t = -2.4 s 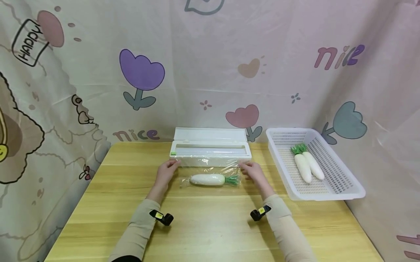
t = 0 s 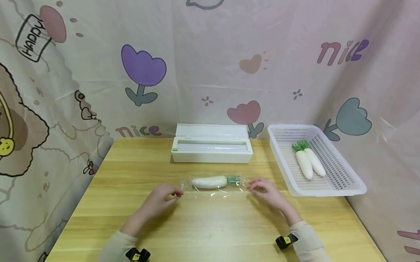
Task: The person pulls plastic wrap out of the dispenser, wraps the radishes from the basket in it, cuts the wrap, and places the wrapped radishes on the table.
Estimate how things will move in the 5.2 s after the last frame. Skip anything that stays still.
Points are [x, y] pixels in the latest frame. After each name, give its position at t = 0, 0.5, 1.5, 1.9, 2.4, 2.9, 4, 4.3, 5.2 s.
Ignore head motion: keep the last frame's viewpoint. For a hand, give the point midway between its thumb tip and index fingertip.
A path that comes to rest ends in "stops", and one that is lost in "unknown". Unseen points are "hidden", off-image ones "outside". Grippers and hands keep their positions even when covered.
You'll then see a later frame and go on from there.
white radish with green top: [215, 182] [215, 182] [215, 179] [214, 177] [214, 172] [217, 174] [208, 179] [211, 181] [175, 189]
clear plastic wrap sheet: [214, 186] [216, 188] [214, 182] [214, 178] [214, 172] [217, 174] [208, 179] [211, 180] [175, 189]
left hand: [175, 198] [189, 190] [192, 180] [188, 179] [186, 172] [189, 177] [179, 171] [179, 178] [144, 205]
right hand: [247, 194] [241, 183] [229, 180] [229, 179] [234, 172] [238, 174] [230, 193] [235, 188] [197, 179]

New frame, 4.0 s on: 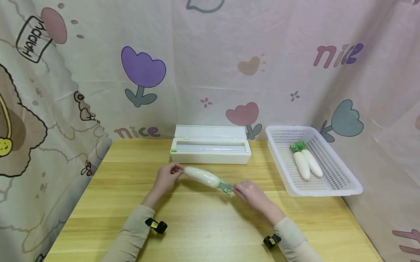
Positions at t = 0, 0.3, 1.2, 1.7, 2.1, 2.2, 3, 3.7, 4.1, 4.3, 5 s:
white radish with green top: [207, 179] [210, 181] [174, 190] [147, 190] [133, 184] [129, 183] [128, 161] [133, 159] [133, 163] [133, 163] [130, 167]
clear plastic wrap sheet: [207, 179] [210, 181] [175, 190] [147, 192] [132, 185] [129, 184] [127, 161] [133, 160] [133, 164] [132, 164] [131, 168]
left hand: [178, 172] [178, 178] [143, 205] [119, 216] [105, 210] [102, 207] [98, 166] [113, 163] [111, 165] [111, 166] [131, 168]
right hand: [229, 193] [234, 189] [196, 179] [166, 169] [149, 161] [145, 160] [141, 161] [144, 163] [152, 165] [158, 169] [199, 177]

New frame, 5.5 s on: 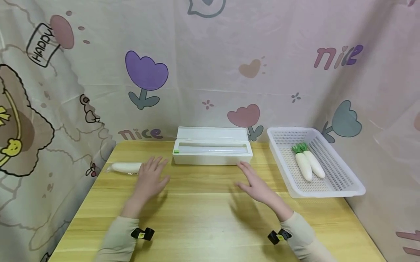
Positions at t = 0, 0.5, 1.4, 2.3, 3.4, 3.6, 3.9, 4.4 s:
left hand: [163, 168] [193, 170] [200, 157] [187, 153] [179, 152] stops
right hand: [233, 174] [262, 172] [263, 164] [238, 153] stops

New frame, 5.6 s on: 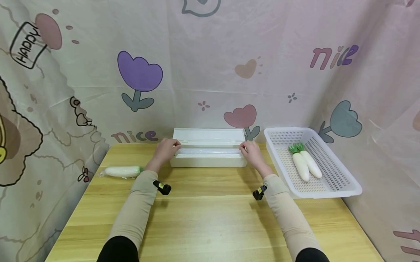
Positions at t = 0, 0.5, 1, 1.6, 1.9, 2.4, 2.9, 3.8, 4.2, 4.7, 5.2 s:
clear plastic wrap sheet: [210, 150] [210, 147] [210, 143] [211, 139] [211, 136] [212, 134] [214, 145] [212, 131] [213, 132] [214, 172] [211, 193]
left hand: [176, 147] [176, 141] [173, 134] [171, 123] [170, 117] [168, 115] [167, 138] [166, 110] [165, 112] [165, 189] [168, 228]
right hand: [236, 149] [237, 143] [241, 136] [245, 125] [248, 119] [252, 116] [259, 138] [255, 111] [259, 114] [265, 181] [248, 222]

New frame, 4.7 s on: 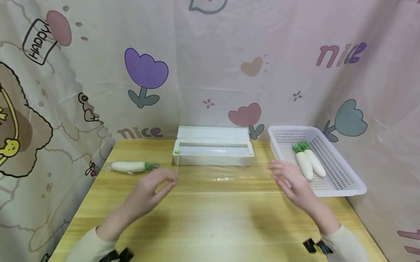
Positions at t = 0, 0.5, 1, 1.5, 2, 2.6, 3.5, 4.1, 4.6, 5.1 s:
white radish with green top: [304, 164] [304, 164] [304, 164] [304, 164] [304, 164] [304, 164] [304, 164] [300, 160] [297, 160] [303, 149]
clear plastic wrap sheet: [219, 168] [214, 189] stops
left hand: [171, 184] [173, 222] [175, 225] [174, 231] stops
right hand: [269, 178] [251, 218] [246, 218] [249, 224] [264, 200] [300, 150] [310, 147] [300, 161] [297, 161] [301, 151]

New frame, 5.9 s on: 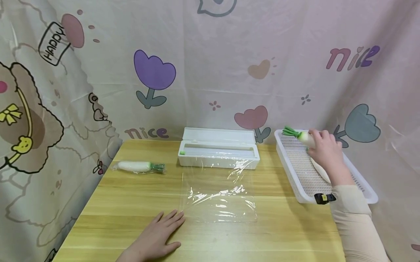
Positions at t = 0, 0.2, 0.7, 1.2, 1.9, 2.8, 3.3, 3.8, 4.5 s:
white radish with green top: [310, 140] [304, 142] [273, 157] [240, 176] [215, 192] [213, 196] stops
right hand: [309, 141] [303, 144] [270, 159] [237, 179] [210, 193] [212, 195] [229, 196] [249, 214] [251, 216]

